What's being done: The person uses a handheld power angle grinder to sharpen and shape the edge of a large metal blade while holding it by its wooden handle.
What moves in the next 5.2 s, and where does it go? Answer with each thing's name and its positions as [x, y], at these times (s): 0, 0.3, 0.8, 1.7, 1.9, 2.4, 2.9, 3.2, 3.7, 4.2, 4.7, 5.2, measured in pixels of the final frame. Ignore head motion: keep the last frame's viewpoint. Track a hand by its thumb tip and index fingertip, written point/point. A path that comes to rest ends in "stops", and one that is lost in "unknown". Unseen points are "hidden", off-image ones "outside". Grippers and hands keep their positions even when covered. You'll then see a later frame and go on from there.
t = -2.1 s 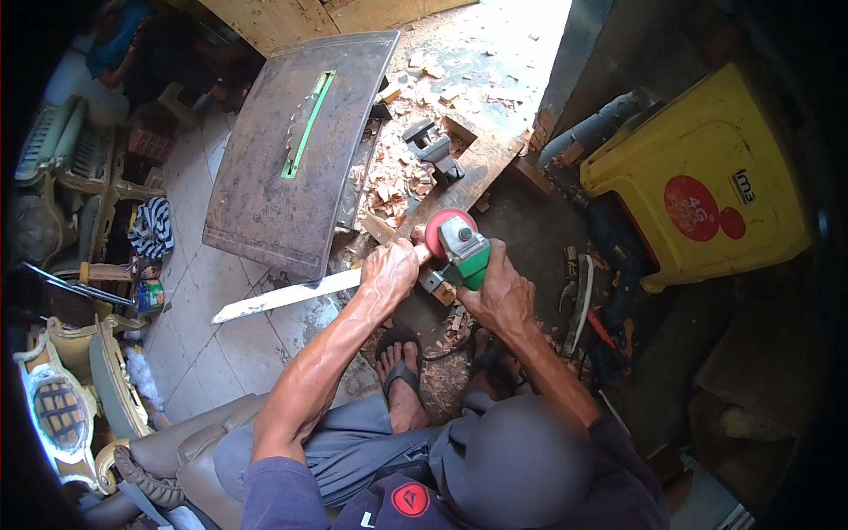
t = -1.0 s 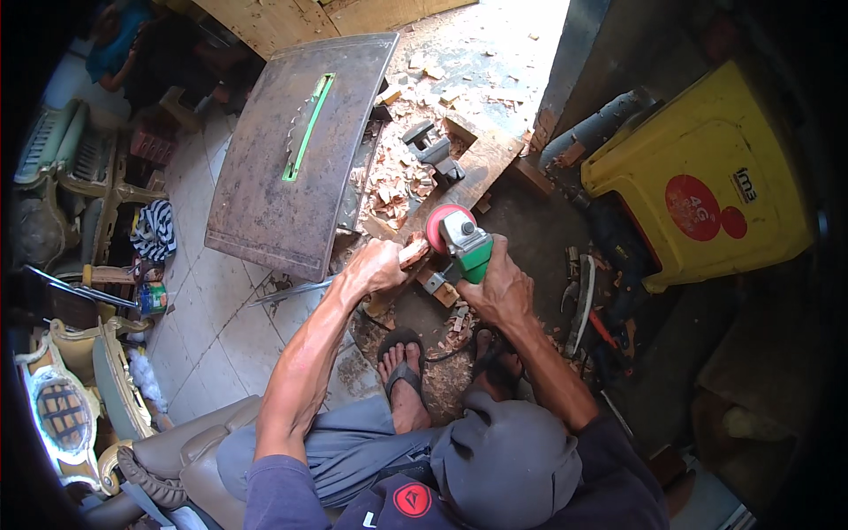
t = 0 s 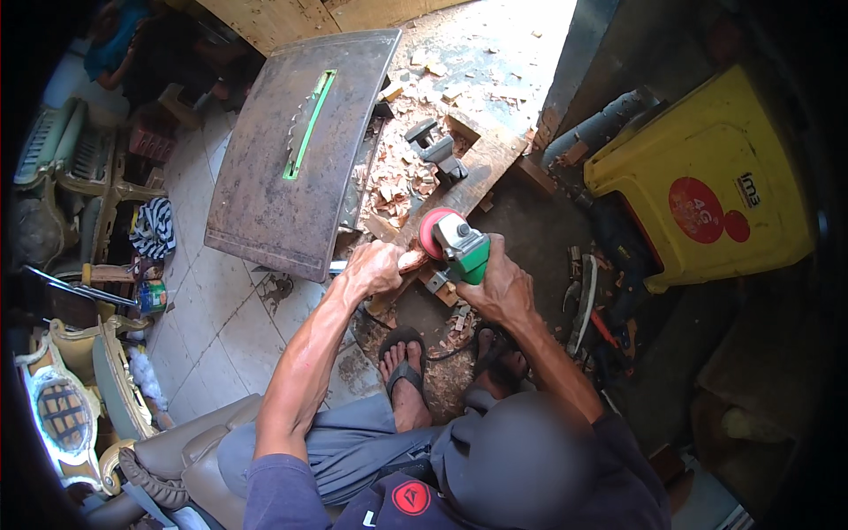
long metal blade with wooden handle: [409, 261] [409, 258] [409, 255] [404, 252] [402, 250] [404, 246] [412, 234] [411, 241] [407, 245] [412, 243] [410, 236] [412, 234]
left hand: [391, 274]/[397, 262] [393, 276]/[395, 264] [398, 281]/[392, 268] [404, 275]/[391, 266] [404, 274]/[388, 265] [405, 270]/[388, 262] [411, 236]/[413, 255] [399, 218]/[417, 245] [398, 226]/[399, 258] [397, 227]/[399, 259] [394, 222]/[402, 255] [393, 223]/[404, 253]

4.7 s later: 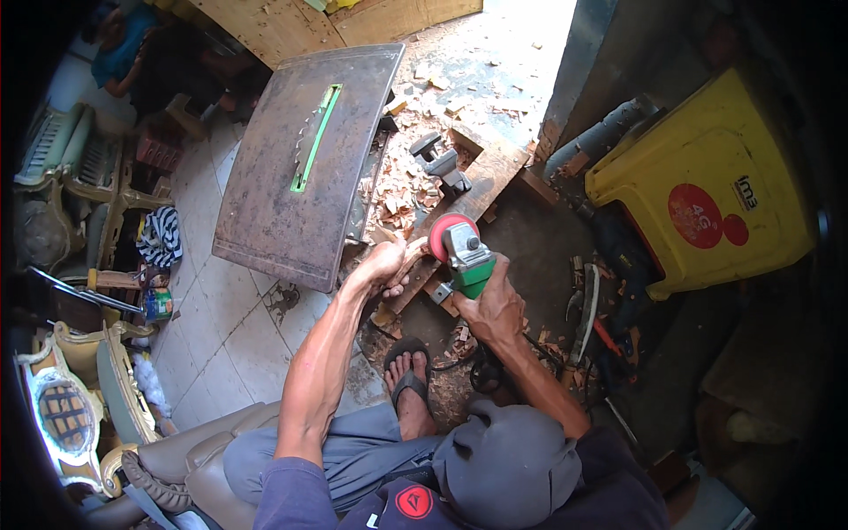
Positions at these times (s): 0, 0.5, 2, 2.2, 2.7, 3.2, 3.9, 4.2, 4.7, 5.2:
green angle grinder with red disc: [468, 257] [469, 259] [467, 262] [475, 260] [481, 257] [483, 259] [476, 253] [488, 251] [521, 269] [503, 265]
long metal blade with wooden handle: [415, 248] [417, 245] [415, 246] [417, 245] [420, 255] [424, 258] [424, 265] [423, 260] [414, 262] [411, 270]
left hand: [399, 234]/[407, 266] [398, 235]/[409, 264] [396, 235]/[407, 264] [398, 238]/[406, 266] [404, 242]/[397, 257] [405, 245]/[398, 255] [411, 250]/[400, 260] [409, 244]/[401, 257] [391, 241]/[391, 257] [387, 252]/[385, 265]
right hand: [455, 293]/[490, 255] [453, 296]/[490, 261] [454, 296]/[489, 259] [460, 294]/[495, 261] [469, 291]/[503, 258] [468, 295]/[504, 260] [478, 291]/[499, 253] [486, 288]/[513, 253] [510, 301]/[541, 273] [503, 300]/[525, 259]

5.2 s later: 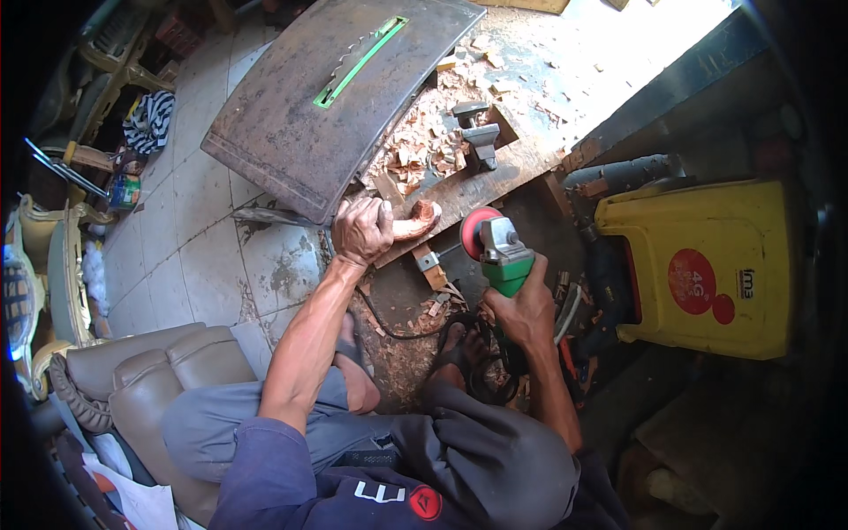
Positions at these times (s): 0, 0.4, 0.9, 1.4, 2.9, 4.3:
green angle grinder with red disc: [504, 256] [480, 235] [478, 233] [475, 236] [469, 236] [481, 236]
left hand: [391, 201]/[382, 213] [404, 206]/[393, 216] [405, 207]/[395, 216] [406, 210]/[395, 217] [404, 211]/[393, 219] [395, 210]/[386, 220]
right hand: [493, 290]/[526, 258] [477, 274]/[507, 231] [472, 272]/[506, 232] [472, 270]/[503, 231] [465, 268]/[499, 234] [477, 273]/[505, 240]

